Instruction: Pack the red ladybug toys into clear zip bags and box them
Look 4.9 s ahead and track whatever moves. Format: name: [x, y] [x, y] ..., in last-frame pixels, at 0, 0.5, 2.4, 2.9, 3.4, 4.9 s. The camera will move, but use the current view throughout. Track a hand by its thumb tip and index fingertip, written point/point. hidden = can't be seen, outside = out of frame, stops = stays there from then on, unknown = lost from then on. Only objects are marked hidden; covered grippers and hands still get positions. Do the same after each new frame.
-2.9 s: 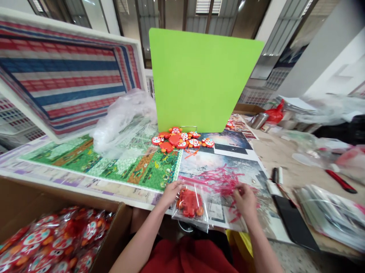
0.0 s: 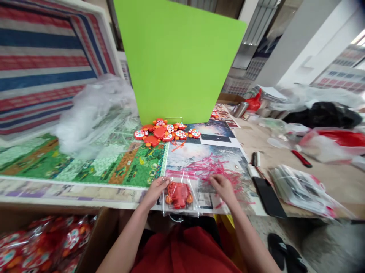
red ladybug toy: [151, 141] [151, 141] [151, 141] [151, 141] [162, 152] [169, 161]
red ladybug toy: [160, 132] [160, 132] [160, 132] [160, 132] [174, 146] [188, 155]
red ladybug toy: [139, 134] [139, 134] [139, 134] [138, 133] [148, 146] [155, 150]
left hand: [171, 181]/[170, 182] [170, 181]/[171, 177] [147, 150]/[147, 145] [153, 127]/[145, 125] [167, 141]/[161, 137] [179, 181]/[180, 181]
right hand: [212, 178]/[211, 179] [191, 178]/[190, 176] [188, 185]/[183, 186] unknown

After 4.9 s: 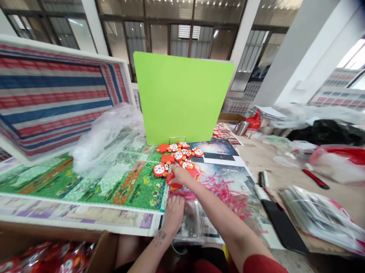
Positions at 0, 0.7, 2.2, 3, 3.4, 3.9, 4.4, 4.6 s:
red ladybug toy: [173, 180] [187, 189] [181, 217] [184, 222] [187, 221] [187, 223] [184, 220] [184, 220]
clear plastic bag: [187, 220] [188, 224] [180, 214] [183, 221] [187, 221] [186, 223] stops
left hand: [183, 203]/[185, 203] [185, 204]/[187, 203] [174, 196]/[171, 192] [178, 201]/[182, 201] [180, 201]/[180, 199] [177, 202]/[175, 202] [175, 203]/[172, 207] [174, 203]/[173, 205]
right hand: [171, 183]/[172, 171] [187, 186]/[187, 181] unknown

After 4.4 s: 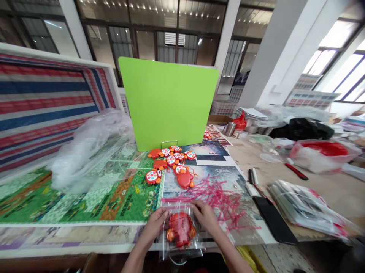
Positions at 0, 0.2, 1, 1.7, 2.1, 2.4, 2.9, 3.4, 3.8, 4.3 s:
red ladybug toy: [185, 179] [185, 179] [185, 179] [183, 179] [182, 177] [196, 187] [185, 199] [188, 192] [186, 199] [183, 202]
right hand: [195, 205]/[191, 204] [186, 208]/[183, 206] [194, 205]/[195, 206] [180, 183]/[185, 168] [178, 180]/[183, 167] [205, 180]/[194, 177] [189, 195]/[185, 191] [190, 196]/[187, 195] [193, 193]/[185, 195] [186, 200]/[185, 194]

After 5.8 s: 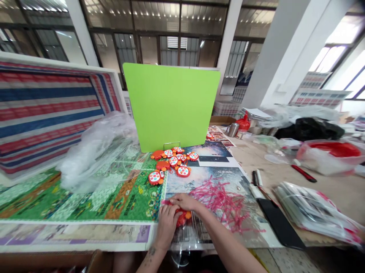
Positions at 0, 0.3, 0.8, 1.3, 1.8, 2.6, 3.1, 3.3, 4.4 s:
red ladybug toy: [182, 217] [182, 210] [182, 208] [178, 206] [181, 211] [181, 236] [181, 229] stops
left hand: [178, 211]/[179, 209] [179, 210]/[180, 211] [182, 213]/[181, 214] [181, 212]/[181, 213] [180, 210]/[179, 213] [178, 214]/[178, 214] [174, 210]/[173, 212] [176, 210]/[177, 205] [170, 213]/[170, 210]
right hand: [169, 201]/[167, 205] [186, 194]/[183, 194] [181, 203]/[180, 192] [179, 201]/[178, 197] [188, 203]/[186, 202] [188, 205]/[184, 195] [187, 200]/[183, 190] [178, 205]/[172, 195] [203, 174]/[205, 169]

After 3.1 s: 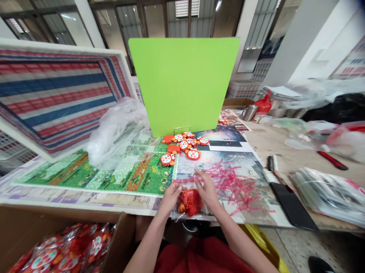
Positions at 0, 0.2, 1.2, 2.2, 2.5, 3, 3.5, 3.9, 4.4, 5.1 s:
red ladybug toy: [190, 202] [191, 203] [191, 201] [191, 199] [190, 200] [171, 187] hidden hidden hidden hidden
clear plastic bag: [190, 200] [191, 203] [191, 201] [191, 200] [190, 201] [170, 187] hidden hidden hidden hidden
red ladybug toy: [193, 155] [193, 155] [193, 155] [193, 155] [193, 155] [193, 155] [193, 155] [193, 155] [192, 158] [202, 176]
clear plastic bag: hidden hidden hidden hidden hidden [187, 202] [187, 202] [193, 200] [192, 200] [196, 199]
left hand: [184, 186]/[183, 188] [186, 186]/[186, 183] [180, 188]/[180, 187] [177, 187]/[176, 190] [179, 188]/[173, 191] [158, 182]/[151, 179] [136, 192]/[137, 186] [186, 187]/[185, 185] [188, 188]/[185, 186] [186, 187]/[185, 178]
right hand: [196, 179]/[193, 170] [188, 182]/[182, 173] [213, 157]/[215, 152] [202, 184]/[198, 184] [198, 182]/[198, 178] [193, 188]/[191, 183] [193, 189]/[191, 185] [192, 180]/[189, 178] [189, 164]/[190, 155] [204, 182]/[203, 172]

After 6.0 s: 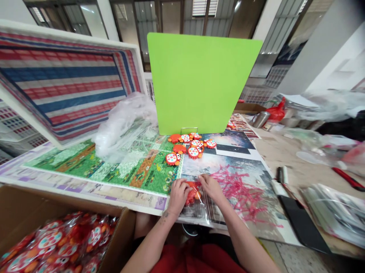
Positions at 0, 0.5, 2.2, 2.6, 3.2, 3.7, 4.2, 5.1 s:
red ladybug toy: [192, 193] [189, 207] [191, 204] [190, 204] [193, 200] [181, 198] hidden hidden
clear plastic bag: [195, 203] [190, 205] [191, 202] [190, 202] [192, 202] [181, 198] hidden hidden
stack of clear plastic bags: [196, 210] [196, 210] [196, 210] [196, 210] [196, 210] [196, 210] [194, 203] [191, 204]
left hand: [189, 188]/[189, 188] [187, 185]/[188, 186] [179, 189]/[184, 190] [179, 190]/[181, 190] [179, 187]/[180, 184] [169, 182]/[166, 178] [99, 202]/[96, 193] [180, 207]/[182, 194]
right hand: [198, 177]/[197, 179] [198, 181]/[195, 176] [217, 158]/[221, 156] [218, 164]/[221, 157] [203, 184]/[201, 182] [197, 181]/[198, 177] [219, 215]/[215, 209] [207, 217]/[203, 203]

